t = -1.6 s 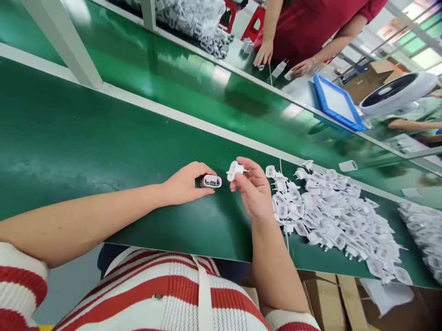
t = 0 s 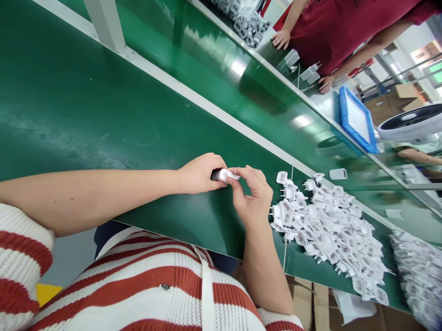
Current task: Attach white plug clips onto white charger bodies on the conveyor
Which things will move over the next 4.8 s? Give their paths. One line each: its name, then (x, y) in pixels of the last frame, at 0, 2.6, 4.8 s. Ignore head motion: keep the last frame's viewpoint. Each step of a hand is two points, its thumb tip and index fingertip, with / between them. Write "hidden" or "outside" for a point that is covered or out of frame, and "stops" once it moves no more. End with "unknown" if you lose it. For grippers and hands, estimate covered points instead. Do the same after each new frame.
white charger body: (218, 175) (224, 93) outside
white two-pin plug clip: (227, 175) (229, 83) outside
left hand: (225, 184)/(227, 178) (229, 96)/(230, 87) unknown
right hand: (233, 177)/(229, 173) (220, 174)/(221, 158) (224, 176)/(221, 165)

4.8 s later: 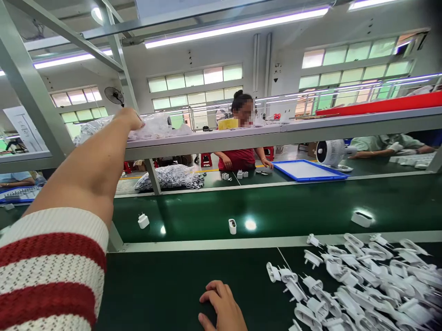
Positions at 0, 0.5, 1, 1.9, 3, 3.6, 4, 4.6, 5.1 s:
white two-pin plug clip: hidden (179, 219) (195, 272) (194, 271) (196, 276) (194, 266) (193, 265) (196, 277) (204, 277)
left hand: (144, 111)/(141, 106) (169, 220)/(175, 213) (189, 287)/(185, 275) (187, 289)/(177, 283) (190, 288)/(184, 281) (190, 275)/(181, 269) (189, 276)/(179, 272) (193, 285)/(184, 283) (197, 288)/(189, 282)
right hand: (206, 321)/(200, 306) (209, 293)/(205, 284) (214, 286)/(212, 268) (215, 282)/(209, 278) (221, 287)/(209, 293) (218, 275)/(205, 272) (216, 274)/(203, 269) (216, 277)/(211, 265) (206, 285)/(214, 274)

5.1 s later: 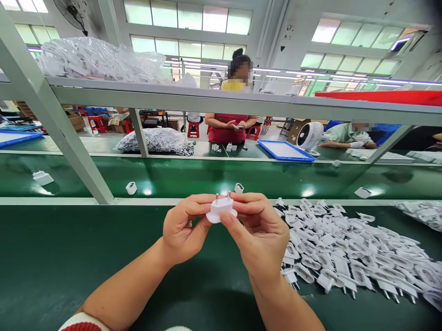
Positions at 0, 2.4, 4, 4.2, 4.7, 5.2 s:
white two-pin plug clip: (222, 209) (239, 201) (239, 224) (234, 222) (217, 215) (207, 212)
white charger body: (131, 188) hidden (150, 238) stops
right hand: (224, 214)/(233, 206) (228, 201)/(229, 202) (237, 210)/(226, 219) (235, 210)/(229, 221) (220, 200)/(209, 187) (216, 210)/(211, 201)

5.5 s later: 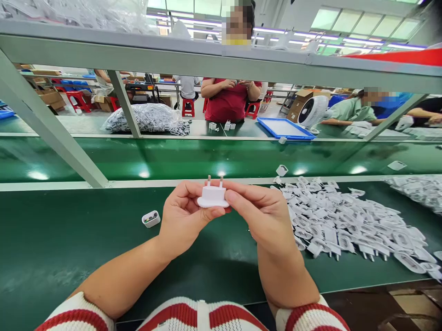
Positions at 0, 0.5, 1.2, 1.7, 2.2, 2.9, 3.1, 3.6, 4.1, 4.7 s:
white two-pin plug clip: (213, 196) (216, 200) (226, 207) (227, 211) (223, 205) (215, 205) (214, 209) (217, 216) (203, 188) hidden
left hand: (225, 210)/(209, 199) (227, 214)/(209, 203) (233, 223)/(217, 205) (222, 197)/(237, 206) (214, 191)/(242, 202) (210, 198)/(205, 223) (199, 195)/(203, 222) (198, 195)/(210, 223) (203, 182)/(203, 185) outside
right hand: (223, 194)/(218, 183) (224, 200)/(221, 188) (238, 213)/(230, 195) (224, 221)/(219, 183) (216, 214)/(223, 178) (208, 216)/(215, 183) (207, 222)/(215, 185) (209, 234)/(212, 188) (207, 199)/(211, 165) (194, 228)/(192, 207)

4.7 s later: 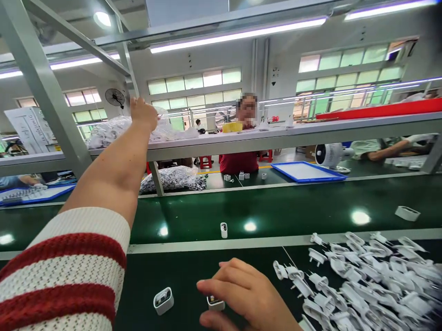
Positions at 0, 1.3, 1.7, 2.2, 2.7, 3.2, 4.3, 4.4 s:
white charger body: (164, 301) (161, 303) (161, 303) (163, 307) outside outside outside outside
white charger body: (224, 230) (224, 230) (184, 242) (226, 266) stops
white two-pin plug clip: hidden hidden hidden hidden (270, 275) outside outside outside
left hand: (164, 116)/(161, 119) (171, 312)/(172, 289) (169, 316)/(172, 291) (173, 319)/(172, 299) outside outside outside/(236, 330) outside
right hand: (199, 324)/(198, 291) (203, 241)/(208, 224) (193, 243)/(192, 230) (257, 264)/(250, 242) (276, 278)/(272, 274) outside outside outside

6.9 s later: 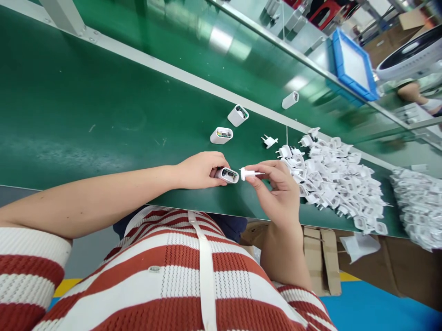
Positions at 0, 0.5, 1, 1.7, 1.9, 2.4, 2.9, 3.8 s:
white charger body: (228, 175) (224, 174) (223, 174) (220, 175) (221, 173) (223, 176) (226, 153) (166, 26)
white charger body: (290, 99) (290, 99) (290, 99) (290, 99) (290, 99) (290, 99) (290, 99) (218, 54)
white two-pin plug clip: (247, 174) (231, 172) (228, 171) (226, 170) (229, 172) (230, 176) (237, 146) (163, 8)
white two-pin plug clip: (270, 141) (270, 141) (270, 141) (270, 141) (270, 141) (270, 141) (269, 140) (271, 131)
left hand: (225, 184)/(229, 176) (226, 184)/(223, 178) (225, 184)/(223, 178) (227, 182)/(226, 178) (228, 182)/(224, 179) (228, 184)/(222, 180) (224, 163)/(228, 152) (222, 69)/(217, 51)
right hand: (248, 177)/(247, 169) (235, 174)/(231, 168) (234, 175)/(231, 169) (232, 175)/(227, 169) (231, 174)/(226, 171) (229, 174)/(228, 172) (266, 144)/(270, 134) (288, 123)/(279, 118)

